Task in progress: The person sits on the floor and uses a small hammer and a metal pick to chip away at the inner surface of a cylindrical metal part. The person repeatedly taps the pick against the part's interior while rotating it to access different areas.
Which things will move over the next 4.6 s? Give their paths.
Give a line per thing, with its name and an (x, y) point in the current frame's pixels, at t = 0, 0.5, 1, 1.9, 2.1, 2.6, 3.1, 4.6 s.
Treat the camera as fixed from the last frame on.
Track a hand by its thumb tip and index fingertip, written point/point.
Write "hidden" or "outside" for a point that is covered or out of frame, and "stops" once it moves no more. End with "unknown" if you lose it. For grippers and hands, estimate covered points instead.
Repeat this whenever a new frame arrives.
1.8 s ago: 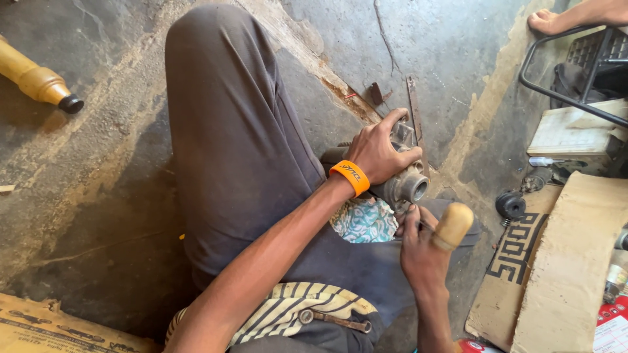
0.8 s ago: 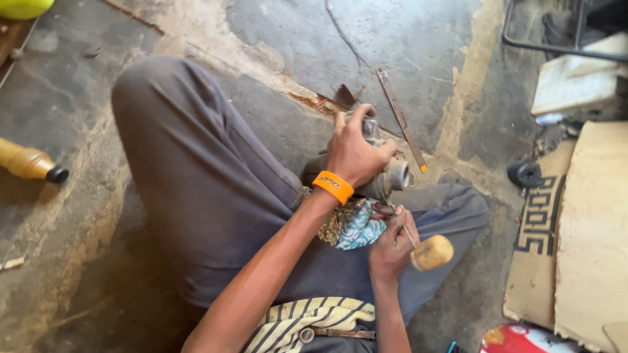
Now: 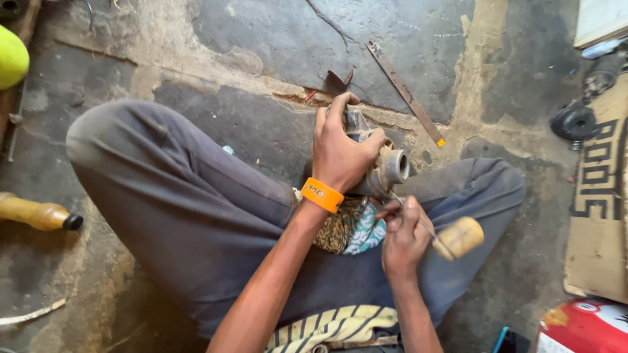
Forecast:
cylindrical metal housing: (380, 163) (376, 164) (377, 172) (376, 175) (375, 175) (367, 157) (373, 195) (359, 163)
metal pick with wooden mallet-like handle: (444, 235) (425, 254) (426, 270) (428, 276) (433, 269) (434, 236) (432, 231) (442, 237)
left hand: (377, 131)/(353, 97) (370, 138)/(339, 105) (370, 143)/(338, 109) (368, 146)/(343, 112) (367, 147)/(344, 113) (370, 141)/(351, 86) (387, 227)/(403, 224) (345, 140)/(332, 108)
right hand: (414, 198)/(388, 205) (400, 209)/(384, 202) (402, 222)/(384, 218) (399, 229)/(383, 223) (400, 231)/(381, 228) (415, 212)/(401, 218) (413, 210)/(394, 220) (420, 207)/(400, 214)

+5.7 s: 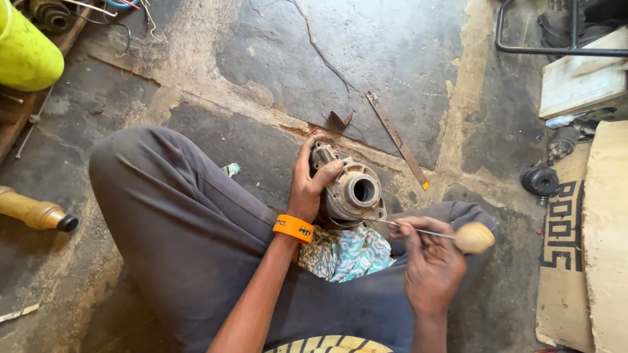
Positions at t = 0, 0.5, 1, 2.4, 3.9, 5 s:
cylindrical metal housing: (349, 190) (358, 191) (358, 193) (361, 195) stops
metal pick with wooden mallet-like handle: (453, 236) (450, 228) (436, 232) (435, 238) (439, 235) (438, 214)
left hand: (335, 163)/(325, 136) (347, 166)/(321, 132) (360, 180)/(328, 136) (361, 176)/(327, 133) stops
right hand: (405, 229)/(412, 220) (401, 218)/(405, 220) (395, 224)/(399, 227) (391, 224)/(395, 229) (395, 223)/(401, 228) (396, 213)/(400, 218)

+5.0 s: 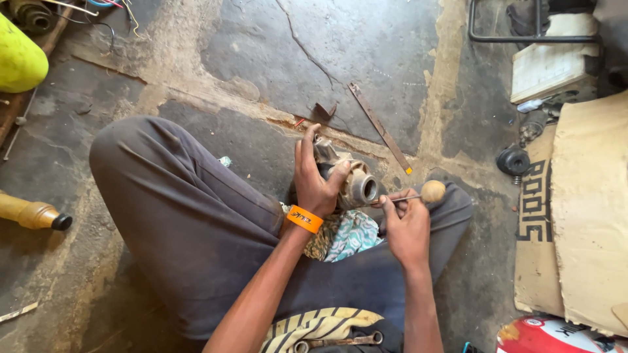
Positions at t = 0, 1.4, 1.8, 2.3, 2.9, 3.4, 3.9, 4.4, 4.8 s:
metal pick with wooden mallet-like handle: (420, 195) (415, 210) (417, 211) (420, 209) (421, 208) (416, 215) (419, 213) (415, 224) (408, 235)
right hand: (382, 197)/(385, 201) (381, 201)/(387, 207) (382, 200)/(388, 205) (377, 201)/(382, 210) (380, 199)/(383, 206) (382, 201)/(386, 208) (378, 204)/(382, 212) (373, 211)/(377, 213) (376, 211)/(379, 212)

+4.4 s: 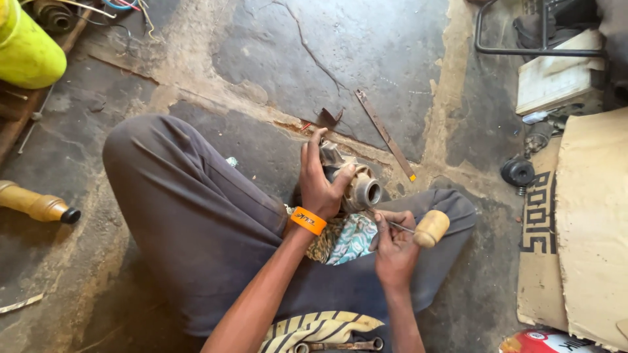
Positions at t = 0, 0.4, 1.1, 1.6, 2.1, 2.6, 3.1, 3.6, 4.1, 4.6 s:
metal pick with wooden mallet-like handle: (418, 231) (411, 242) (418, 229) (422, 226) (417, 232) (426, 220) (424, 217) (420, 235) (410, 242) (419, 227)

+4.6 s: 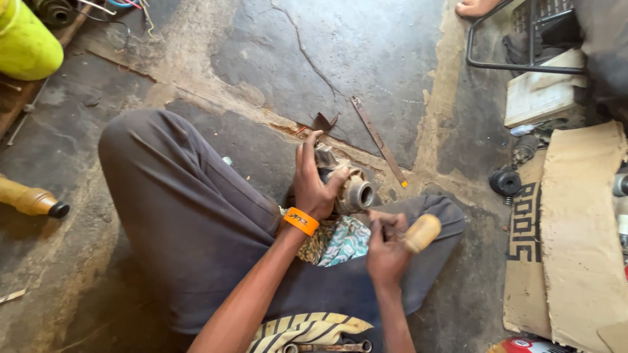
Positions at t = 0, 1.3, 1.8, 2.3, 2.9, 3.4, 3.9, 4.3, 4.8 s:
cylindrical metal housing: (346, 185) (348, 186) (346, 189) (344, 191) (362, 194) (371, 165) (372, 178) (371, 183) (366, 186)
metal pick with wooden mallet-like handle: (410, 233) (413, 226) (446, 199) (400, 169) (395, 181) (396, 183) (395, 182) (396, 181) (455, 191)
left hand: (346, 166)/(317, 128) (348, 165)/(318, 128) (347, 173)/(319, 133) (358, 198)/(350, 140) (349, 229)/(376, 168) (368, 183)/(382, 156) (366, 198)/(389, 183) (369, 190)/(386, 171) (373, 217)/(379, 156)
right hand: (370, 221)/(371, 217) (377, 214)/(380, 214) (420, 196)/(428, 196) (374, 167)/(377, 172) (370, 178)/(372, 183) (373, 182)/(373, 187) (372, 180)/(372, 184) (371, 179)/(372, 184) (430, 185)/(425, 184)

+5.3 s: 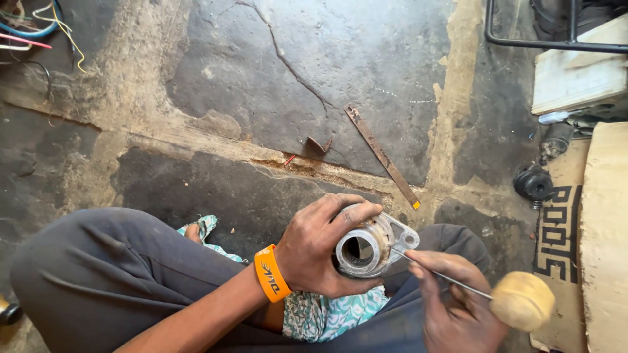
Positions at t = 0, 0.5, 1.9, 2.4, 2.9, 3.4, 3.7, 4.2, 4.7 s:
cylindrical metal housing: (368, 244) (364, 243) (362, 262) (365, 261) (366, 261) (369, 261) (373, 261) stops
metal pick with wooden mallet-like handle: (493, 295) (491, 307) (472, 281) (472, 275) (472, 285) (470, 272) (463, 228) (427, 216) (487, 256)
left hand: (380, 279)/(377, 204) (376, 278)/(377, 204) (384, 293)/(361, 227) (386, 290)/(366, 226) (386, 289)/(367, 224) (387, 289)/(370, 226) (390, 290)/(374, 227) stops
right hand: (419, 268)/(425, 261) (416, 267)/(416, 266) (407, 273)/(406, 262) (412, 266)/(409, 256) (414, 272)/(412, 262) (414, 270)/(413, 259) (414, 264)/(412, 255) (406, 257)/(413, 246) (428, 264)/(430, 260)

